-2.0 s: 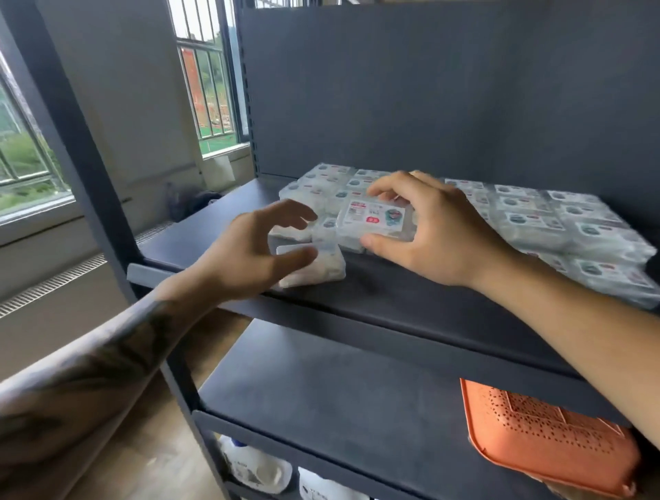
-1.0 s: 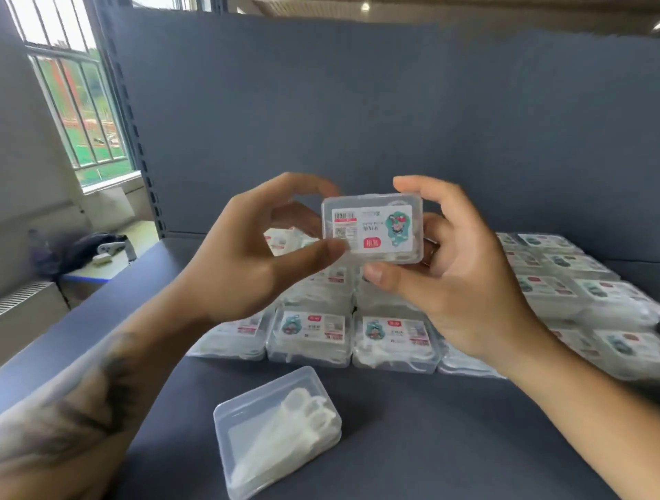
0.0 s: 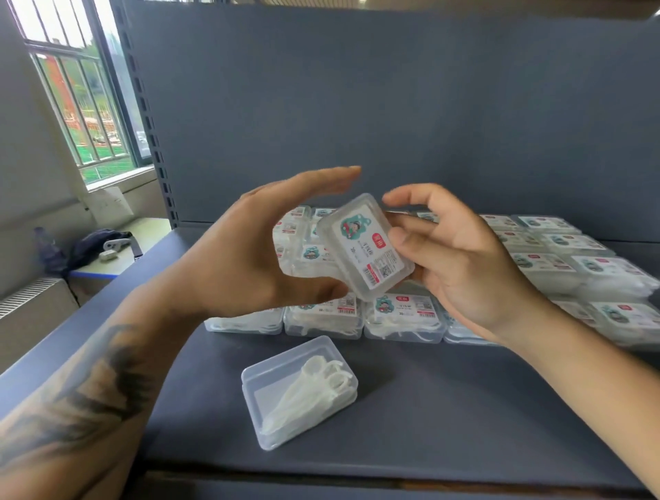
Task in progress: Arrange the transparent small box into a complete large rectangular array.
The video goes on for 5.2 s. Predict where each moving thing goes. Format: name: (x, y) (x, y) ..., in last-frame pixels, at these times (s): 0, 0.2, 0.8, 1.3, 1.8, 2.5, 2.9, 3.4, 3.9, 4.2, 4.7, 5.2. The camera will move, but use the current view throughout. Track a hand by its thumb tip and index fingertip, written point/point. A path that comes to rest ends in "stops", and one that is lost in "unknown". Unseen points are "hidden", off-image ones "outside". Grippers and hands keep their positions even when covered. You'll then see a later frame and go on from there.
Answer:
clear floss pick box: (365, 247) (359, 277) (337, 302) (288, 314) (239, 309) (247, 310) (236, 329) stops
clear floss pick box: (300, 391) (300, 391) (300, 391) (300, 391) (300, 391) (300, 391) (300, 391) (294, 402) (297, 381) (288, 368) (291, 337) (290, 358)
left hand: (349, 293)/(350, 180) (345, 300)/(356, 211) (336, 326)/(324, 245) (292, 331)/(286, 265) (243, 320)/(244, 265) (251, 312)/(252, 278) (271, 340)/(269, 298) (307, 460)/(299, 372) (269, 397)/(271, 352) (253, 374)/(260, 339) (273, 382)/(264, 351) (263, 387)/(256, 345)
right hand: (388, 236)/(381, 206) (382, 251)/(370, 243) (353, 330)/(340, 255) (355, 311)/(343, 249) (355, 307)/(360, 252) (355, 322)/(359, 254) (352, 312)/(346, 256) (320, 432)/(300, 368) (322, 339)/(302, 345) (314, 409)/(298, 329) (315, 332)/(342, 271) (299, 355)/(284, 303)

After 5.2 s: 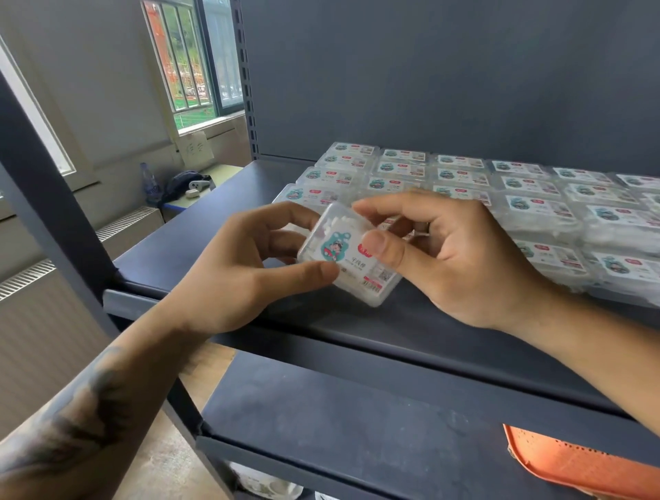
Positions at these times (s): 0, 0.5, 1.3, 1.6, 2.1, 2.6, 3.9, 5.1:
clear floss pick box: (352, 254) (372, 243) (381, 217) stops
left hand: (328, 268)/(324, 242) (344, 309)/(332, 256) (328, 337)/(325, 288) (331, 337)/(326, 285) (370, 338)/(357, 286) outside unknown
right hand: (363, 242)/(353, 204) (378, 270)/(381, 218) (384, 229)/(388, 202) (385, 230)/(392, 188) (438, 256)/(448, 209) outside unknown

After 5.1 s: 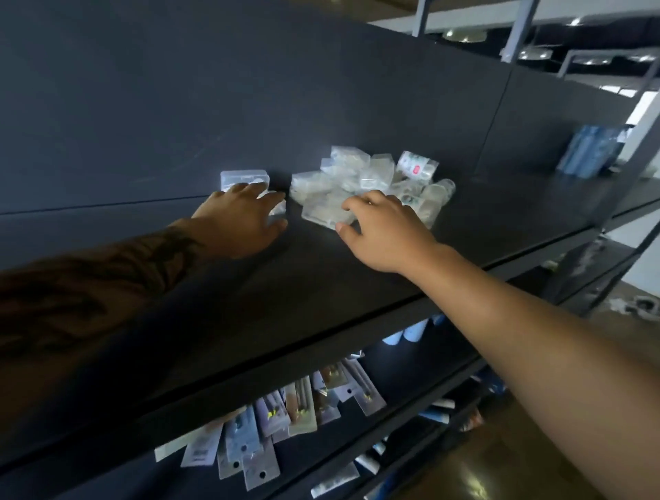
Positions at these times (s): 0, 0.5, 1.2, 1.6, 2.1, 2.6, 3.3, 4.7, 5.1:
clear floss pick box: (326, 211) (320, 216) (249, 307) outside hidden hidden hidden hidden hidden
clear floss pick box: (274, 204) (258, 218) (129, 369) hidden hidden hidden hidden hidden hidden
left hand: (284, 220)/(279, 194) (276, 223)/(268, 211) (232, 376)/(173, 342) unknown
right hand: (338, 225)/(348, 208) (320, 225)/(328, 214) (260, 322)/(241, 291) outside unknown

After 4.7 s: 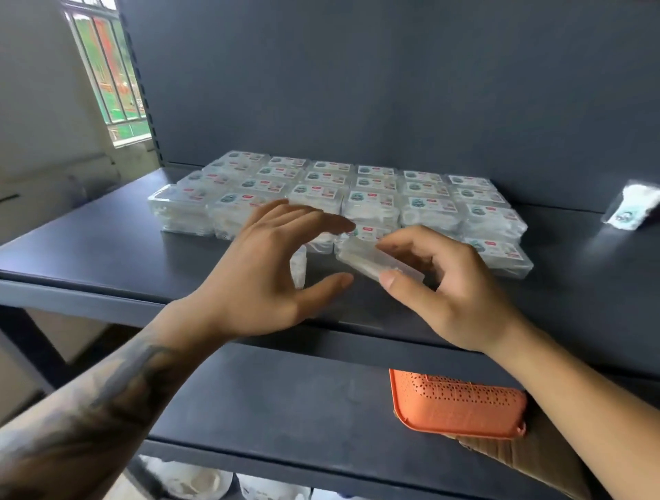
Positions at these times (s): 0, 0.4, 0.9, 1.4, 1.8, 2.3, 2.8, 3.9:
clear floss pick box: (377, 263) (381, 273) (372, 257) (330, 235) (308, 214) (299, 213) stops
clear floss pick box: (297, 267) (297, 267) (297, 267) (297, 267) (297, 267) (297, 267) (312, 278) (371, 260)
left hand: (344, 276)/(349, 229) (356, 293)/(355, 223) (355, 290)/(338, 225) (303, 284)/(286, 228) (227, 282)/(206, 243) (230, 286)/(212, 240) (299, 294)/(300, 250) (340, 277)/(339, 237)
right hand: (383, 274)/(374, 254) (404, 234)/(383, 248) (378, 292)/(384, 237) (341, 257)/(345, 233) (313, 224)/(321, 207) (310, 218)/(312, 214) (328, 303)/(327, 273) (386, 283)/(397, 235)

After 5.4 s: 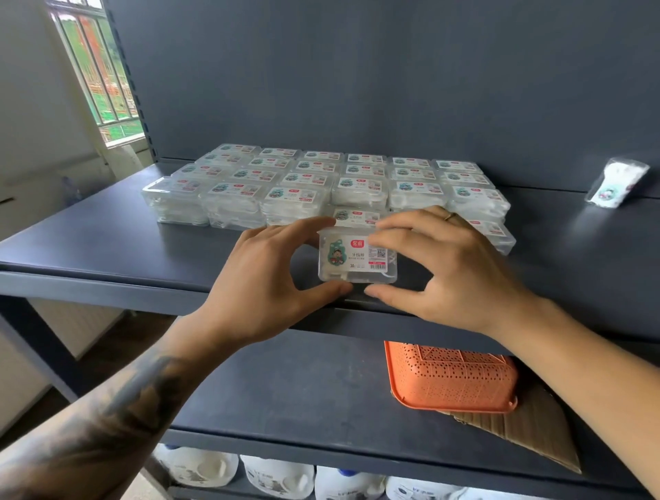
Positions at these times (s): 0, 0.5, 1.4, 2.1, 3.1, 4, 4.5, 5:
clear floss pick box: (357, 256) (363, 217) (356, 208) stops
left hand: (350, 285)/(332, 221) (321, 290)/(292, 260) (326, 291)/(293, 263) outside outside outside outside outside
right hand: (372, 282)/(374, 237) (377, 239)/(380, 209) (405, 253)/(409, 232) outside outside outside outside outside

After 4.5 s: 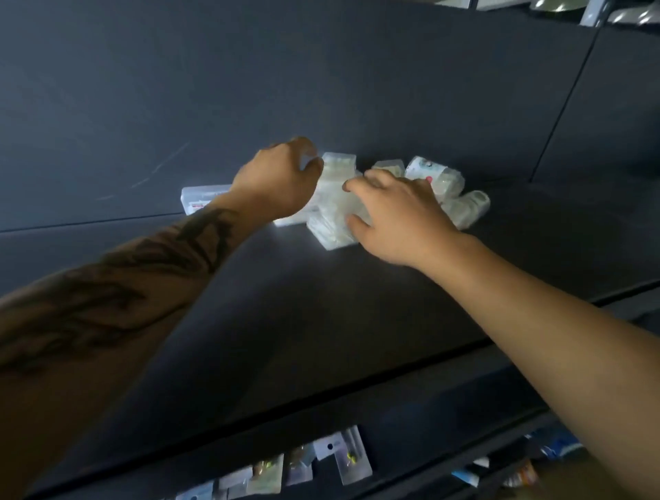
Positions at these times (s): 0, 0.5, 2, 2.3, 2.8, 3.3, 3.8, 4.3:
clear floss pick box: (338, 198) (340, 186) outside hidden hidden hidden hidden hidden
left hand: (318, 160)/(318, 164) (359, 154)/(347, 163) unknown
right hand: (348, 215)/(349, 187) (334, 219)/(348, 195) outside unknown

